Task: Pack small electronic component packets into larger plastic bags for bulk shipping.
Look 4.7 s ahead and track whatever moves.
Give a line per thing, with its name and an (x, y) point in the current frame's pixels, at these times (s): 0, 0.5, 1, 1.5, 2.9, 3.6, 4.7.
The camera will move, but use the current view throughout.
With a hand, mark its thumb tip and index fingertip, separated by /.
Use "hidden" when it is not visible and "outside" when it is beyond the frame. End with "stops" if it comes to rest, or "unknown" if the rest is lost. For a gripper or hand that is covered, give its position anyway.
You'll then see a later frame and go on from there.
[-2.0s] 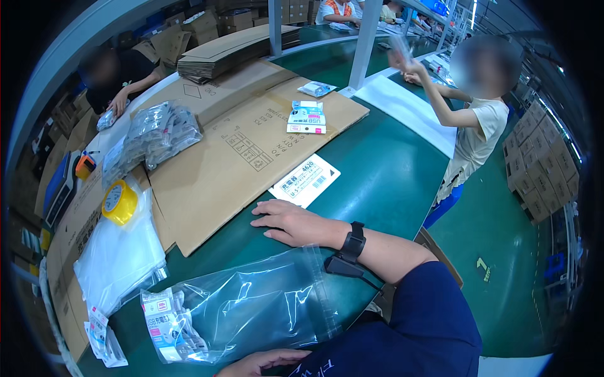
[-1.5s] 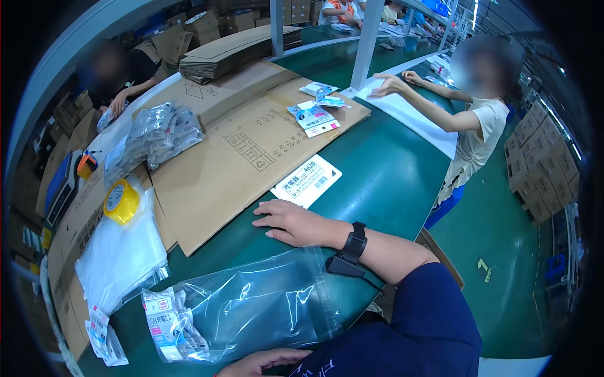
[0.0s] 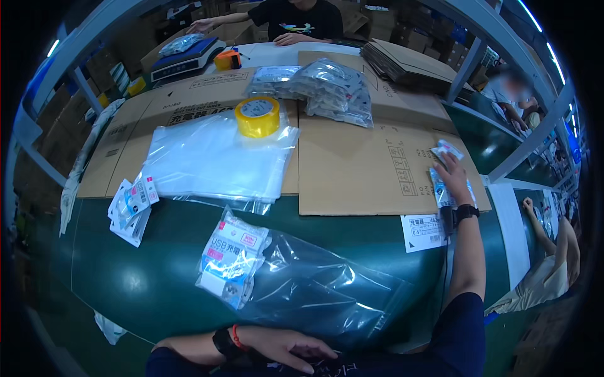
large clear zip bag with charger packets: (297, 281) (297, 281) (275, 269) (282, 278) stops
USB charger packet: (447, 152) (355, 158) (337, 172) (357, 154) (327, 279) (322, 298) hidden
USB charger packet: (442, 188) (442, 188) (442, 188) hidden (373, 190) (312, 254) (287, 257)
left hand: (308, 370)/(337, 356) (316, 366)/(342, 350) (314, 376)/(340, 361) (308, 375)/(336, 360) (277, 262)/(295, 250) (268, 261)/(291, 253) (285, 289)/(279, 257)
right hand: (435, 166)/(442, 153) (369, 173)/(364, 152) (250, 266)/(227, 233) (376, 163)/(365, 144) (369, 207)/(390, 179) (327, 292)/(318, 257) (327, 282)/(312, 267)

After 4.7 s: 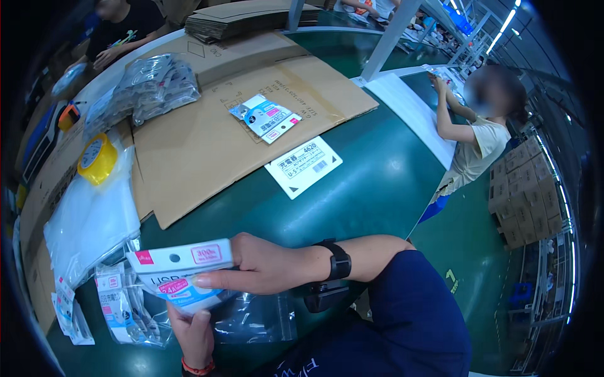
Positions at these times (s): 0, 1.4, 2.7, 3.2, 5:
large clear zip bag with charger packets: (198, 309) (198, 309) (198, 309) (198, 309) (185, 294)
USB charger packet: (185, 275) (207, 280) (175, 246) hidden hidden
USB charger packet: (265, 118) (248, 132) (211, 307) (294, 269) (241, 295)
left hand: (198, 308)/(179, 278) (192, 288)/(178, 253) (180, 293)/(159, 252) (230, 308)/(210, 290) (305, 335)/(310, 323)
right hand: (208, 290)/(195, 278) (266, 137)/(265, 116) (249, 307)/(222, 273) (289, 255)/(275, 238) (232, 288)/(227, 275)

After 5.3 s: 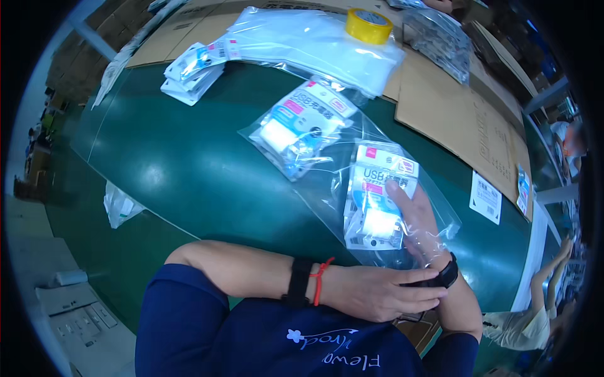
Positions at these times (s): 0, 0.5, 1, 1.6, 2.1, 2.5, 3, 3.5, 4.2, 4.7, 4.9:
large clear zip bag with charger packets: (344, 174) (344, 176) (348, 177) (348, 180) (350, 181) (340, 176) (343, 189) (348, 183) (353, 186) stops
USB charger packet: (380, 196) (365, 199) (350, 178) (352, 191) (348, 180) (340, 168) (367, 182) (367, 176) (352, 171) stops
left hand: (401, 308)/(415, 301) (396, 314)/(398, 305) (390, 318)/(386, 312) (386, 323)/(378, 316) (382, 328)/(374, 322) (395, 241)/(397, 176) (379, 213)/(367, 136) (383, 216)/(376, 139) (379, 232)/(386, 177) (366, 289)/(400, 252) (374, 290)/(404, 261)
right hand: (391, 190)/(385, 178) (389, 208)/(383, 202) (388, 198)/(382, 192) (374, 199)/(373, 206) (391, 187)/(395, 197) (396, 199)/(393, 198) (378, 203)/(371, 205) (380, 185)/(374, 190) (416, 243)/(407, 228) (479, 367)/(468, 360) (496, 207)/(494, 215)

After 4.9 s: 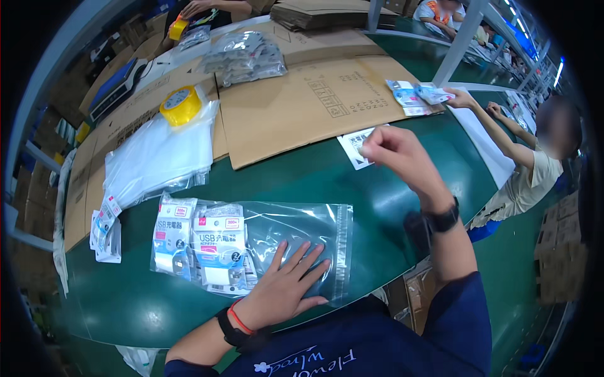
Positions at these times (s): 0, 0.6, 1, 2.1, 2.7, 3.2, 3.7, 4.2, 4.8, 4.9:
USB charger packet: (408, 98) (399, 95) (344, 122) (249, 227) (278, 245) (309, 235) (323, 236) (328, 231) (377, 243) (375, 254)
USB charger packet: hidden (427, 103) (339, 87) (338, 96) (294, 197) (308, 188) (306, 184) (311, 177) (344, 212) hidden
left hand: (325, 302)/(329, 263) (328, 287)/(333, 247) (326, 282)/(333, 244) (238, 234)/(243, 218) (265, 237)/(245, 206) (303, 238)/(297, 219) (310, 233)/(304, 214) (298, 231)/(302, 221) (321, 252)/(312, 252) (321, 255)/(313, 254)
right hand: (361, 153)/(370, 159) (394, 104)/(405, 94) (360, 103)/(349, 91) (322, 105)/(339, 87) (316, 201)/(295, 190) (322, 210)/(315, 170) (342, 200)/(324, 181) (347, 203)/(334, 187) (368, 221)/(353, 209) (363, 235)/(348, 223)

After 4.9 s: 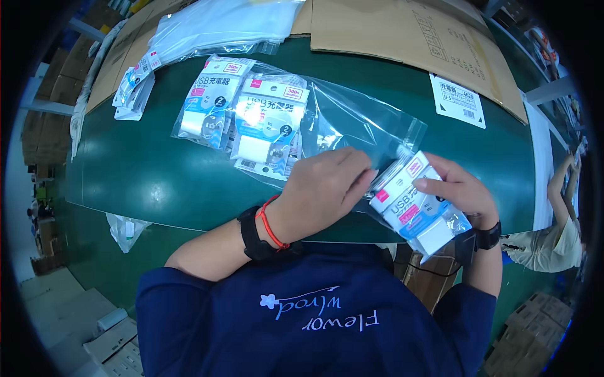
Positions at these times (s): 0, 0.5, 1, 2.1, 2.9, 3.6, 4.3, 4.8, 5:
large clear zip bag with charger packets: (297, 132) (287, 129) (280, 131) (279, 130) (285, 128) (286, 130) (289, 128) (293, 141) (296, 143)
USB charger packet: (418, 205) (385, 199) (324, 148) (324, 159) (340, 146) (287, 123) (287, 119) (300, 115) (299, 117)
USB charger packet: hidden hidden hidden (310, 105) (295, 131) hidden hidden hidden hidden
left hand: (369, 177)/(362, 171) (370, 195)/(372, 190) (376, 233)/(382, 223) (376, 242)/(384, 226) (372, 244)/(381, 229) (378, 248)/(387, 233) (380, 255)/(387, 243) (297, 154)/(291, 109) (293, 162)/(289, 111)
right hand: (419, 179)/(406, 160) (373, 169)/(358, 146) (330, 124)/(322, 111) (339, 130)/(327, 126) (356, 136)/(349, 138) (322, 130)/(315, 137) (313, 130)/(315, 133) (334, 136)/(332, 138) (339, 142)/(334, 138)

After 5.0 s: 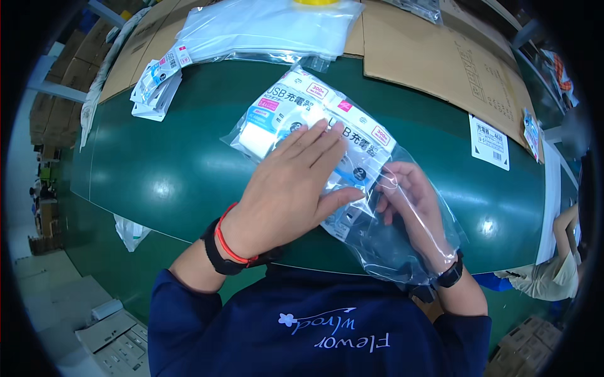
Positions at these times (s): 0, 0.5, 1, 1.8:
large clear zip bag with charger packets: (344, 174) (357, 173) stops
USB charger packet: (357, 151) (357, 137) stops
left hand: (344, 197)/(347, 144) (357, 189)/(363, 131) (331, 164)/(337, 128) (327, 158)/(336, 136)
right hand: (390, 181)/(383, 174) (466, 375)/(456, 359) (480, 147)/(487, 141) (481, 145)/(480, 135)

